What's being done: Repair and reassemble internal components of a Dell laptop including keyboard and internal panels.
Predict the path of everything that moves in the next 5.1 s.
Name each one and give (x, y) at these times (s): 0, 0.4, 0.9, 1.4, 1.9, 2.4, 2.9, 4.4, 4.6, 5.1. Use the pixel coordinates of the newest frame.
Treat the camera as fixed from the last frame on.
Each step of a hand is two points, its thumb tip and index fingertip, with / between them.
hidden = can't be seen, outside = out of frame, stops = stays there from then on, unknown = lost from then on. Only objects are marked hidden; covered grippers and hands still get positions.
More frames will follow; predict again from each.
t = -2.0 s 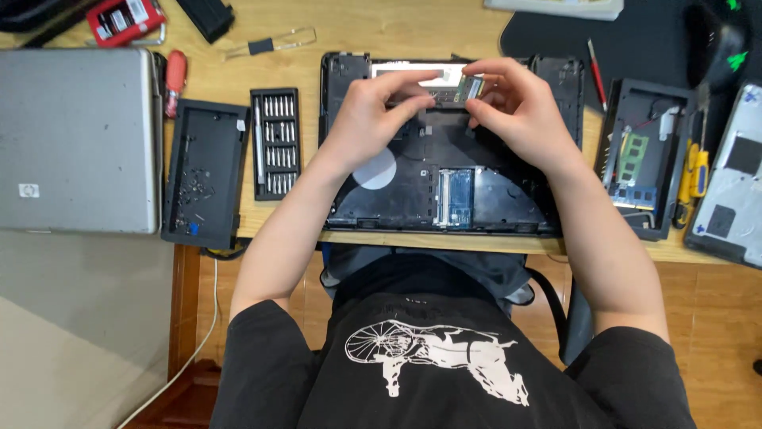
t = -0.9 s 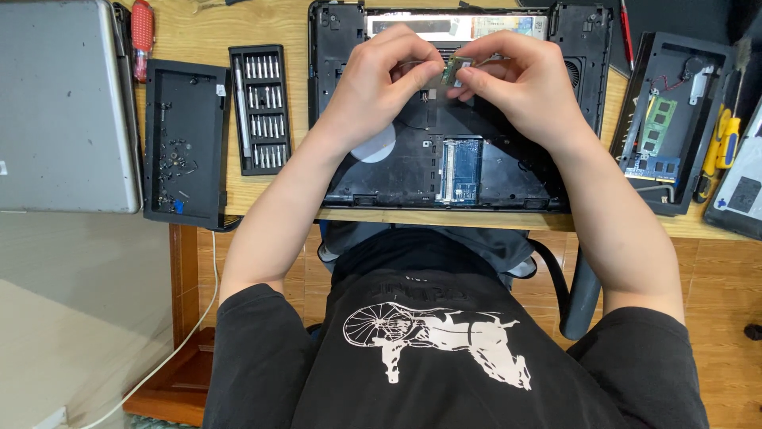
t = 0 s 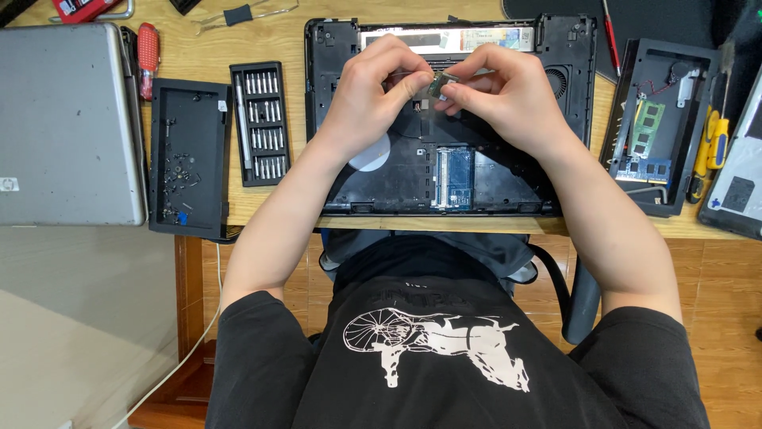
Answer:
small green wireless card: (438, 83) (437, 84) (436, 91) (437, 83) (437, 79) (434, 81) (436, 83) (426, 65) (399, 44) (384, 48)
left hand: (428, 80)/(423, 75) (428, 76)/(421, 73) (430, 80)/(423, 78) (429, 78)/(425, 74) (426, 76)/(427, 70) (422, 74)/(423, 70) (428, 77)/(426, 74) (415, 82)/(411, 60) (395, 59)/(383, 41) (385, 60)/(371, 41)
right hand: (451, 89)/(455, 82) (446, 94)/(453, 86) (447, 96)/(450, 87) (448, 87)/(452, 80) (448, 85)/(450, 78) (440, 91)/(449, 83) (443, 94)/(448, 84) (424, 116)/(416, 109) (413, 97)/(406, 95) (421, 85)/(406, 74)

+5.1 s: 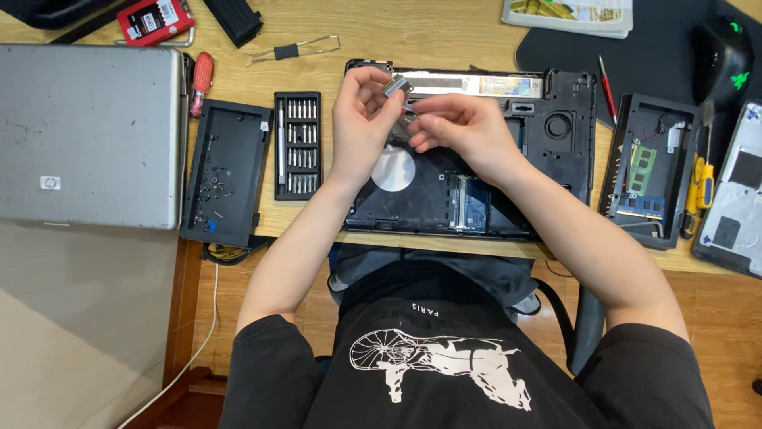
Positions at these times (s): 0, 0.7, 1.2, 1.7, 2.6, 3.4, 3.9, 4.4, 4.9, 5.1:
small green wireless card: (398, 86) (405, 97) (410, 102) (409, 105) (408, 112) (407, 111) (412, 109) (416, 107) (394, 106) (377, 108)
thin black and white antenna wires: (407, 117) (418, 125) (417, 122) (419, 122) hidden hidden hidden hidden (395, 127) (397, 122)
left hand: (398, 96)/(387, 79) (404, 104)/(404, 72) (410, 105)/(412, 95) (411, 108)/(408, 104) (422, 118)/(416, 101) (418, 114)/(417, 95) (417, 115)/(420, 90) (408, 106)/(411, 89) (385, 96)/(385, 83) (372, 116)/(371, 95)
right hand: (429, 119)/(415, 109) (431, 112)/(424, 108) (422, 118)/(425, 115) (422, 118)/(429, 117) (425, 119)/(435, 118) (425, 121)/(427, 118) (424, 125)/(427, 124) (431, 118)/(432, 114) (398, 149)/(405, 130) (402, 132)/(408, 122)

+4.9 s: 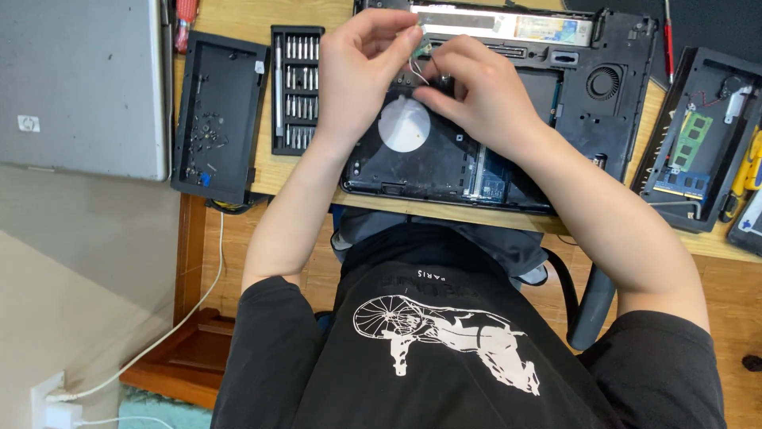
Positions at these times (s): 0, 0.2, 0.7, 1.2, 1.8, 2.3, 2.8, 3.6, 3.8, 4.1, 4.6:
small green wireless card: (420, 44) (401, 46) (396, 63) (392, 71) (390, 68) stops
left hand: (411, 30)/(412, 14) (394, 55)/(394, 29) (391, 83)/(391, 41) (381, 85)/(387, 72) (372, 90)/(378, 73) (372, 91)/(380, 68) (373, 88)/(383, 69) (381, 105)/(392, 70) (381, 103)/(390, 66) (378, 104)/(391, 68) (373, 98)/(385, 67)
right hand: (420, 98)/(430, 75) (426, 78)/(434, 66) (422, 86)/(429, 74) (417, 96)/(422, 85) (419, 97)/(419, 86) (419, 98)/(418, 85) (420, 97)/(421, 86) (425, 83)/(426, 79) (423, 76)/(421, 70) (428, 88)/(421, 82) (434, 88)/(424, 86)

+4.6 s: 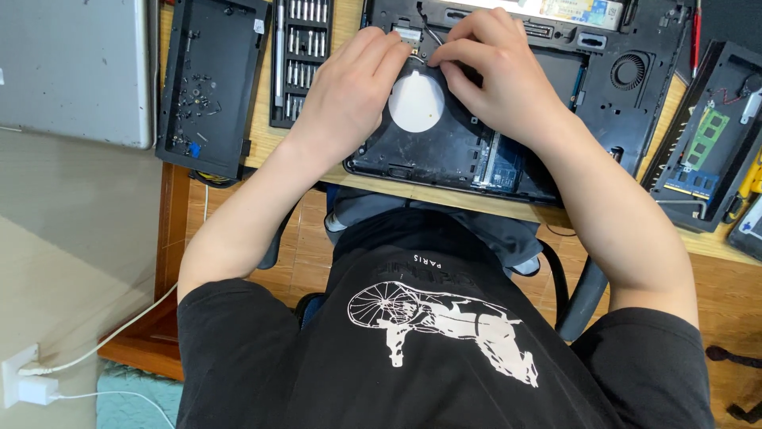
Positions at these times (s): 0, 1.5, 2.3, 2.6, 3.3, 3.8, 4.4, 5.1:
small green wireless card: (407, 40) (400, 41) (403, 41) (405, 40) (410, 33) (381, 29) stops
thin black and white antenna wires: (427, 58) (428, 55) (430, 55) (432, 51) (424, 39) stops
left hand: (386, 76)/(403, 43) (386, 79)/(403, 46) (386, 83)/(403, 53) (385, 82)/(402, 37) (386, 80)/(404, 34) (293, 60)/(291, 16) (272, 33)/(253, 11) (270, 17)/outside
right hand: (452, 72)/(442, 68) (465, 80)/(441, 65) (476, 82)/(443, 63) (475, 81)/(439, 65) outside (621, 159)/(611, 148) (544, 145)/(533, 139) (537, 142)/(528, 134)

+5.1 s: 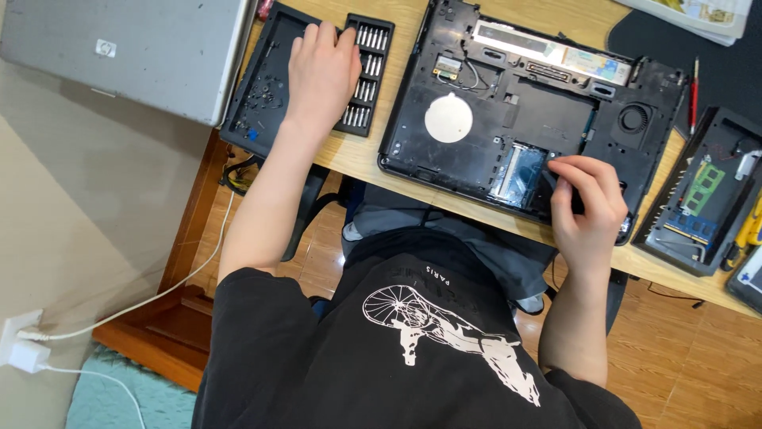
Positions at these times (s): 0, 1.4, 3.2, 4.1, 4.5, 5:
silver precision screwdriver: hidden (553, 176) (555, 172) (555, 179) (541, 198) (535, 203)
black screwdriver bit case: (362, 75) (362, 75) (362, 75) (362, 75) (362, 75) (359, 96)
left hand: (356, 51)/(351, 32) (312, 134)/(298, 126) unknown
right hand: (563, 177)/(557, 169) (573, 185)/(571, 188) (562, 176)/(571, 175) (575, 181)/(576, 181) (553, 189)/(548, 188) (546, 215)/(545, 190)

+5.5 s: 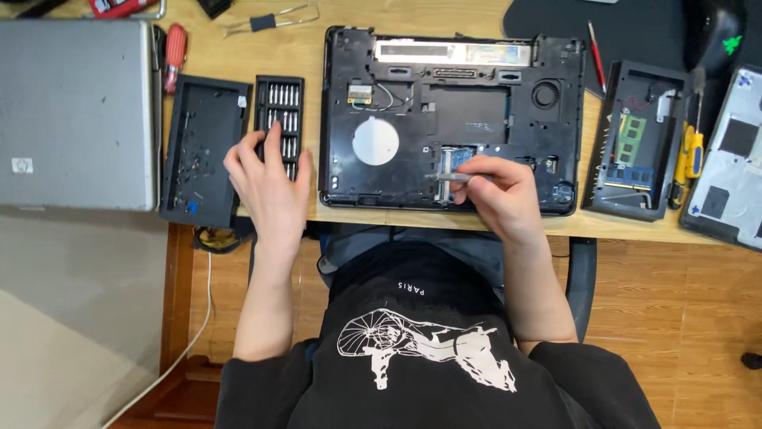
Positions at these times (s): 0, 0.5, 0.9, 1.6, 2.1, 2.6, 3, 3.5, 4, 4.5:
silver precision screwdriver: (462, 178) (527, 190) (530, 168) (524, 205) (520, 232) (511, 147) (493, 140) (485, 210) hidden hidden
black screwdriver bit case: (277, 133) (300, 134) (468, 137) (468, 148) (468, 148) (459, 151) (455, 151) (461, 147) (454, 140) (461, 148)
left hand: (307, 156)/(275, 126) (321, 165)/(301, 135) (468, 179)/(468, 143) (484, 220)/(489, 210) (486, 233)/(497, 201) (433, 190)/(447, 158) (432, 181)/(460, 146) (430, 183)/(458, 145) (443, 175)/(452, 141) (452, 176)/(459, 148)
right hand: (474, 180)/(464, 168) (541, 197)/(527, 182) (545, 187)/(534, 170) (492, 236)/(497, 201) (498, 229)/(505, 216) (479, 145)/(482, 140) (465, 140)/(471, 132) (460, 204)/(463, 191) (456, 207)/(465, 187) (478, 198)/(480, 190)

